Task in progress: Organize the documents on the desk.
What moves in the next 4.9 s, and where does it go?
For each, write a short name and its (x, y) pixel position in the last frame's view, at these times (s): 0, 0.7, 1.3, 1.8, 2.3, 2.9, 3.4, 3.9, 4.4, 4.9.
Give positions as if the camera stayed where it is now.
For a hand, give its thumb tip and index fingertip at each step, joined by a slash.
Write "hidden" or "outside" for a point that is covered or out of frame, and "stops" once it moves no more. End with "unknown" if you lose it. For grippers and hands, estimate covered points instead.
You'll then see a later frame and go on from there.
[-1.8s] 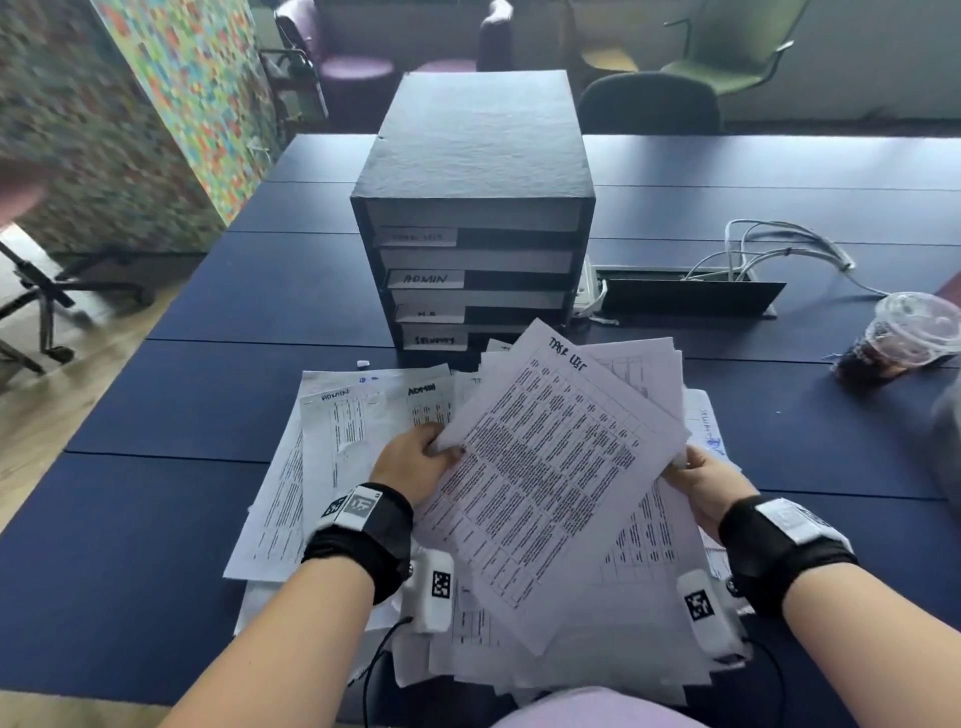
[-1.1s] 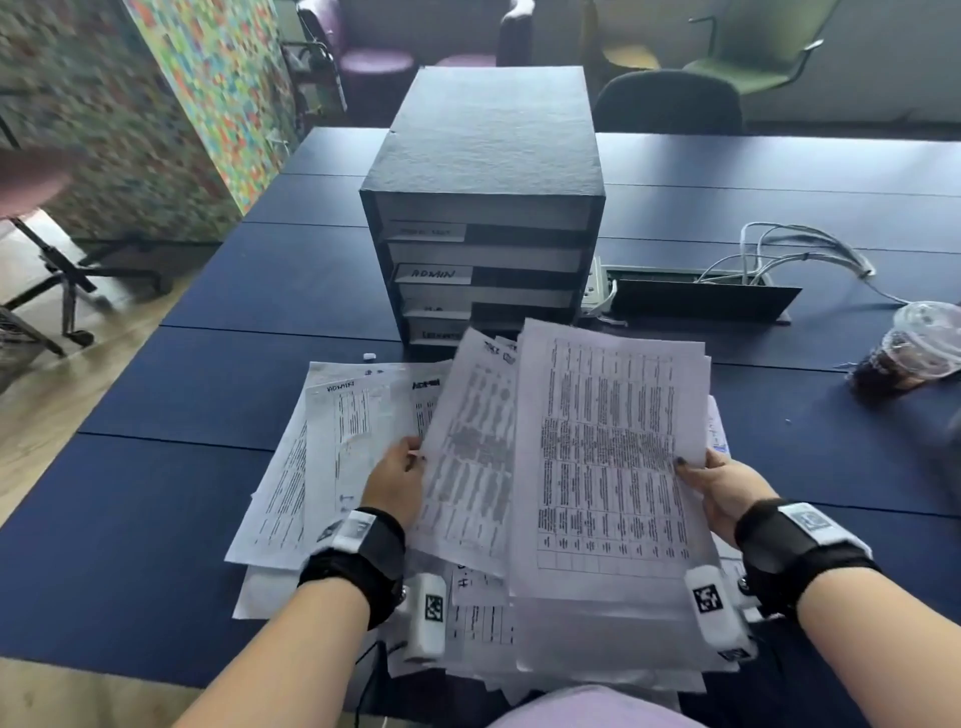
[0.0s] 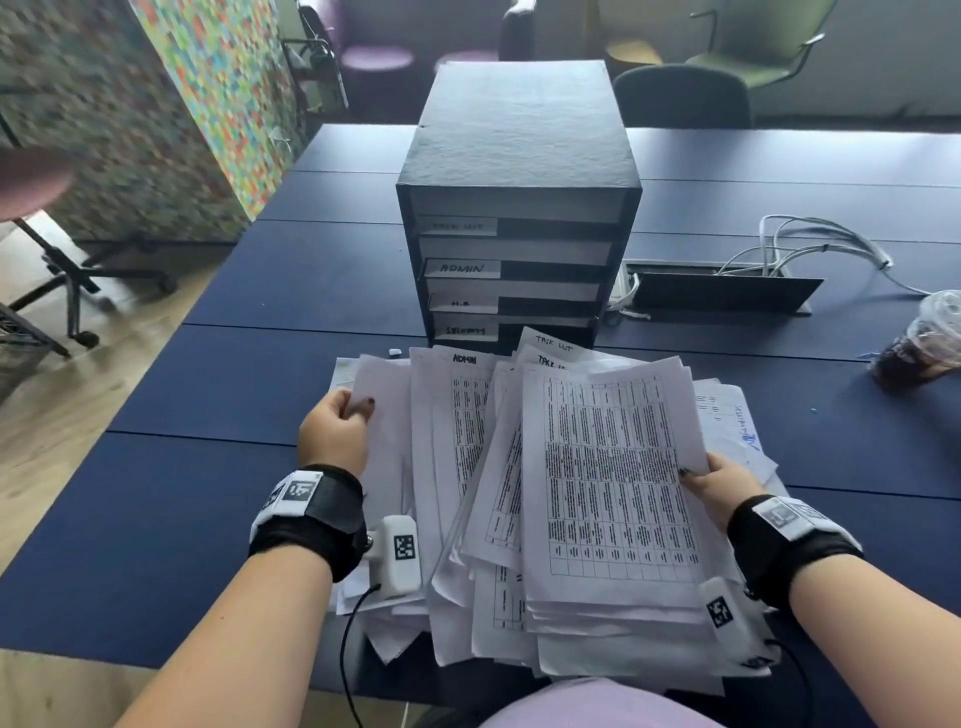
stack of printed table sheets: (616, 483) (616, 498) (662, 503) (647, 466) (691, 451) (627, 491) (627, 486) stops
printed sheet with black ADMIN heading: (383, 443) (598, 390) (540, 463) (496, 487) (494, 489) (523, 468) stops
ADMIN sheet with red note: hidden hidden hidden hidden hidden hidden hidden (423, 421) (424, 425) (420, 380)
left hand: (367, 401)/(367, 418) (486, 403)/(488, 394) (439, 474)/(424, 465) (374, 426)/(392, 406) (394, 377)/(430, 360) (392, 426)/(400, 404) (424, 420)/(415, 418) (413, 400)/(412, 393) (429, 370)/(418, 368) (365, 288)/(363, 303)
right hand: (671, 472)/(676, 465) (675, 478)/(678, 469) (678, 482)/(675, 465) (700, 459)/(696, 446) (755, 434)/(741, 415) (688, 482)/(685, 470) (693, 476)/(697, 473) (692, 477)/(702, 474) (694, 478)/(699, 471) (693, 482)/(695, 469)

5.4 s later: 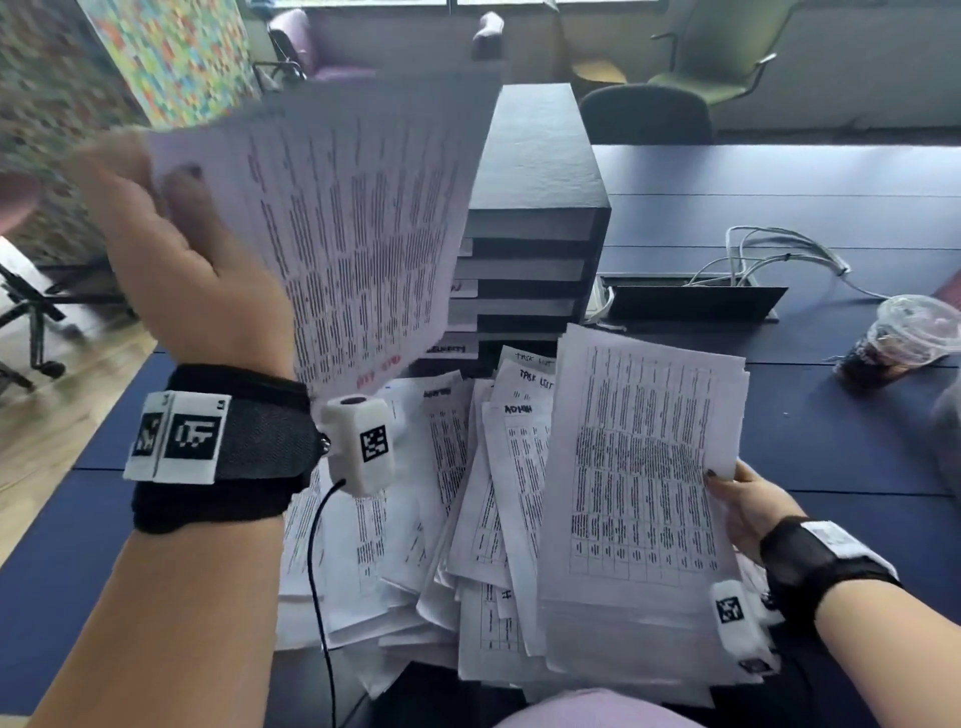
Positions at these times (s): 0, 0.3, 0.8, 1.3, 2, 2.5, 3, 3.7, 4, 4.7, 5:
stack of printed table sheets: (643, 473) (677, 460) (628, 494) (613, 504) (620, 498) (617, 500) (642, 501) (646, 480) (645, 477) (606, 486) (601, 489)
ADMIN sheet with red note: (353, 240) (445, 297) (503, 480) (494, 502) (494, 502) (494, 502) (494, 502) (494, 502) (494, 502) hidden hidden
sheet headed SECURITY: hidden hidden hidden hidden (398, 438) (425, 304) (524, 475) (507, 472) (423, 415) (497, 484) (497, 484)
left hand: (163, 166)/(176, 170) (259, 204)/(268, 191) (443, 396)/(447, 382) (374, 467)/(375, 448) (378, 401)/(385, 401) (352, 276)/(358, 288) (541, 504)/(544, 504) (421, 443)/(420, 441) (334, 438)/(347, 430) (430, 467)/(444, 449) (419, 464)/(413, 452)
right hand: (702, 483)/(693, 459) (718, 473)/(705, 449) (690, 491)/(679, 473) (673, 492)/(674, 483) (674, 486)/(686, 487) (674, 485)/(683, 488) (676, 488)/(676, 484) (688, 477)/(676, 461) (706, 479)/(693, 460) (666, 479)/(658, 469) (656, 494)/(668, 485)

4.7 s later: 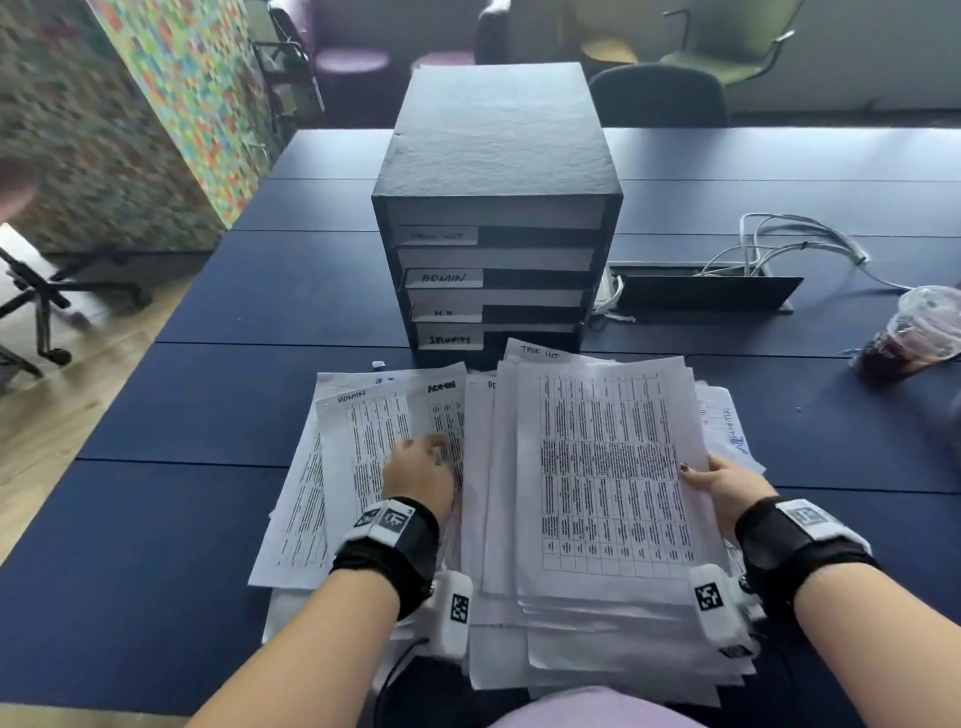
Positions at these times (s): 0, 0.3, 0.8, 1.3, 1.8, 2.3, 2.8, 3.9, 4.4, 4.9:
stack of printed table sheets: (613, 480) (608, 483) (608, 483) (610, 487) (609, 485) (628, 474) (658, 443) (606, 486) (621, 476) (656, 456)
sheet headed SECURITY: hidden hidden hidden hidden (401, 410) (382, 254) (488, 424) (498, 365) stops
sheet with thin ADMIN heading: (365, 450) (365, 450) (365, 450) (365, 450) hidden hidden hidden (384, 446) (343, 283) (421, 313)
left hand: (434, 461)/(448, 443) (423, 458)/(417, 445) (458, 431)/(474, 446) (440, 453)/(443, 449) (361, 418)/(370, 424) (288, 281)/(286, 287) (412, 411)/(422, 407) (338, 419)/(344, 426) (252, 292)/(251, 288) (312, 298)/(310, 293)
right hand: (674, 474)/(667, 464) (664, 489)/(676, 480) (670, 488)/(673, 473) (668, 495)/(670, 483) (667, 492)/(667, 478) (692, 479)/(690, 454) (709, 466)/(707, 439) (667, 494)/(665, 480) (684, 484)/(680, 461) (714, 472)/(706, 447)

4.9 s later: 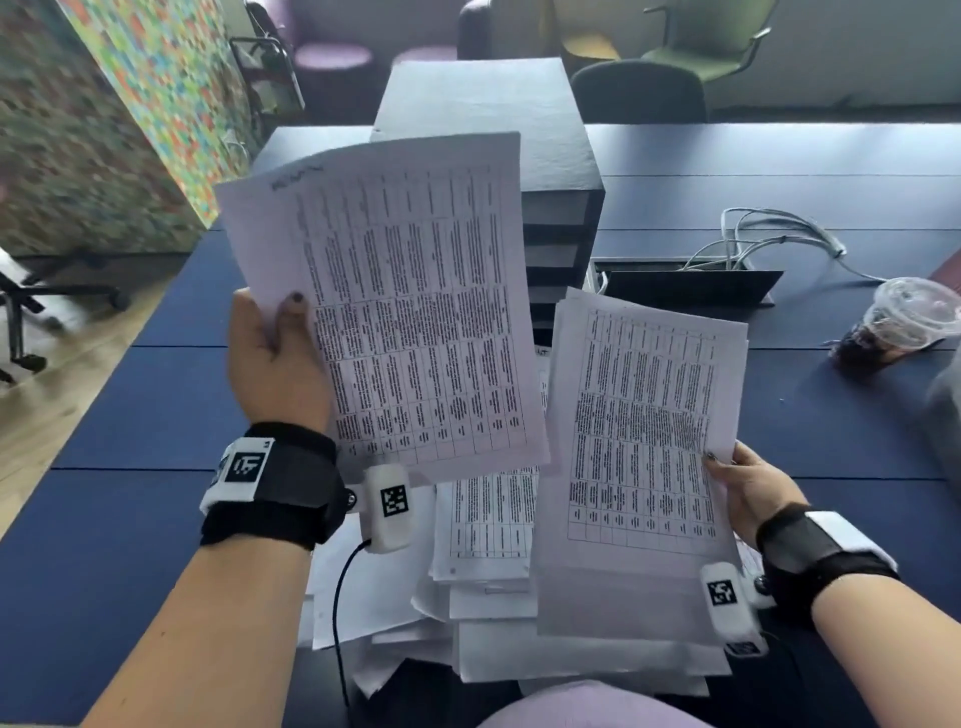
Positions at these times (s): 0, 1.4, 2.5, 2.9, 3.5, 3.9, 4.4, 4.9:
stack of printed table sheets: (643, 450) (594, 478) (630, 501) (623, 485) (671, 440) (602, 447) (588, 481) (589, 483)
sheet with thin ADMIN heading: (402, 312) (465, 401) stops
sheet with red heading: (368, 585) (367, 478) (509, 445) (494, 447) (440, 510) (484, 543) (481, 551) (481, 551)
sheets with blue I.T. heading: (277, 514) (277, 514) (277, 514) (277, 514) (277, 514) (277, 514) (277, 514) (339, 455)
left hand: (291, 299)/(289, 294) (335, 417)/(337, 425) (372, 465)/(381, 443) (375, 468)/(378, 452) (311, 440)/(339, 412) (429, 422)/(434, 414) (292, 461)/(283, 443) (309, 438)/(287, 437)
right hand: (700, 465)/(691, 440) (661, 486)/(653, 475) (662, 483)/(657, 473) (664, 483)/(659, 466) (739, 448)/(725, 429) (681, 449)/(667, 429) (657, 484)/(648, 468) (657, 482)/(650, 467)

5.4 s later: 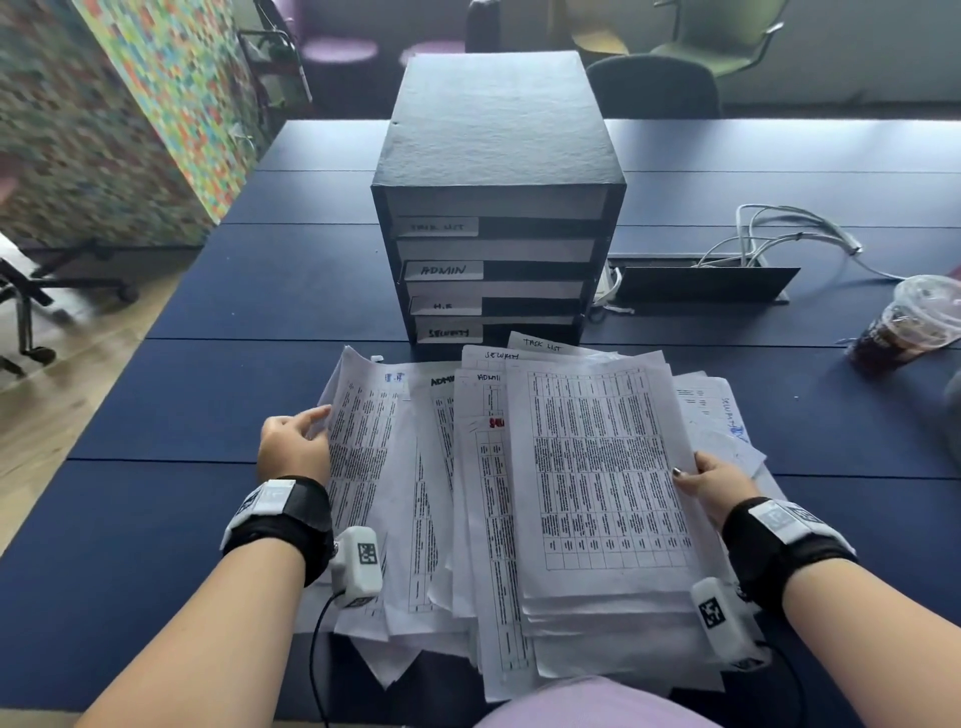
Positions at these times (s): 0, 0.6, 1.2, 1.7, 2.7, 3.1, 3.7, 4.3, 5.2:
stack of printed table sheets: (604, 480) (604, 477) (606, 473) (667, 454) (606, 472) (590, 479) (588, 483) (593, 481) (698, 431)
sheets with blue I.T. heading: (360, 447) (375, 438) (484, 238) (641, 470) hidden hidden hidden hidden hidden
sheet with bold ADMIN heading: hidden hidden hidden hidden hidden hidden (407, 454) (392, 426) (467, 388)
left hand: (326, 423)/(329, 410) (326, 431)/(337, 417) (378, 245)/(364, 196) (423, 418)/(414, 386) (503, 472)/(528, 445) (460, 451)/(461, 447) (414, 463)/(413, 461) (342, 389)/(352, 395) (356, 352)/(368, 347)
right hand: (670, 475)/(665, 466) (668, 474)/(664, 464) (672, 476)/(667, 457) (726, 462)/(718, 443) (668, 466)/(659, 468) (647, 474)/(655, 464) (646, 479)/(649, 477) (653, 476)/(654, 469) (763, 444)/(754, 432)

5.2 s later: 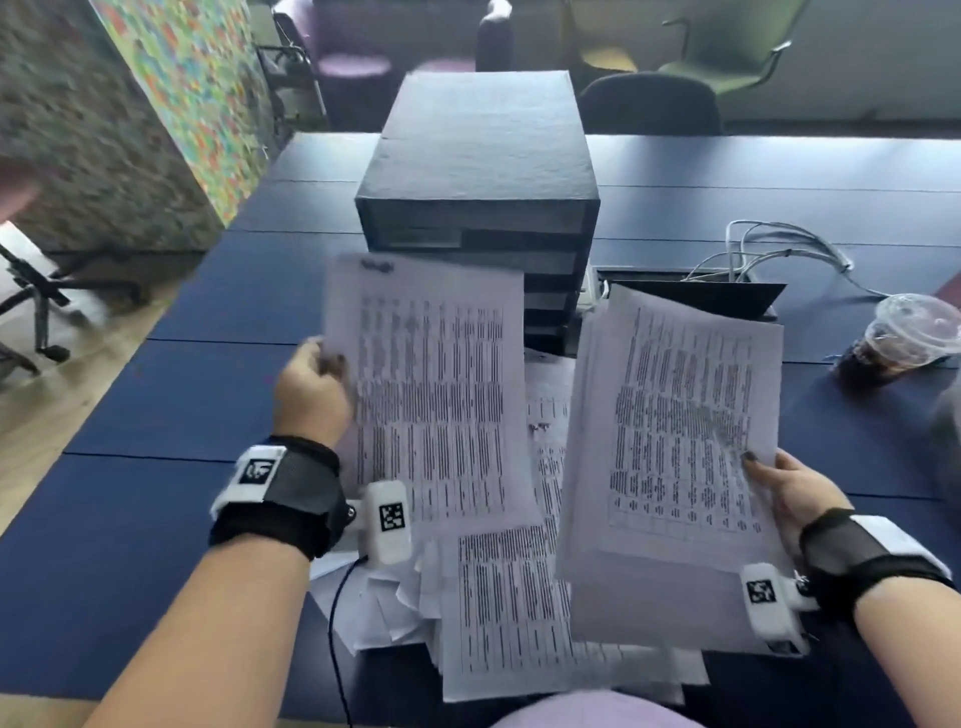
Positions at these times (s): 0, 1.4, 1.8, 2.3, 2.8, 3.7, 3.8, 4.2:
stack of printed table sheets: (676, 443) (600, 472) (600, 474) (603, 474) (648, 440) (590, 473) stops
sheet with bold ADMIN heading: (432, 393) (479, 532) (479, 532) (479, 532) (479, 532) hidden hidden hidden
sheet with bold ADMIN heading: (406, 423) (406, 423) (416, 422) (398, 387) (390, 308) (465, 500) stops
left hand: (334, 357)/(346, 352) (457, 448)/(448, 436) (421, 439)/(418, 437) (342, 356)/(348, 365) (288, 276)/(284, 280) (381, 417)/(358, 395) (381, 412)/(354, 389) (386, 413)/(364, 397)
right hand: (739, 457)/(730, 445) (659, 474)/(656, 471) (648, 476)/(654, 480) (655, 476)/(655, 472) (704, 460)/(697, 446) (647, 477)/(644, 467) stops

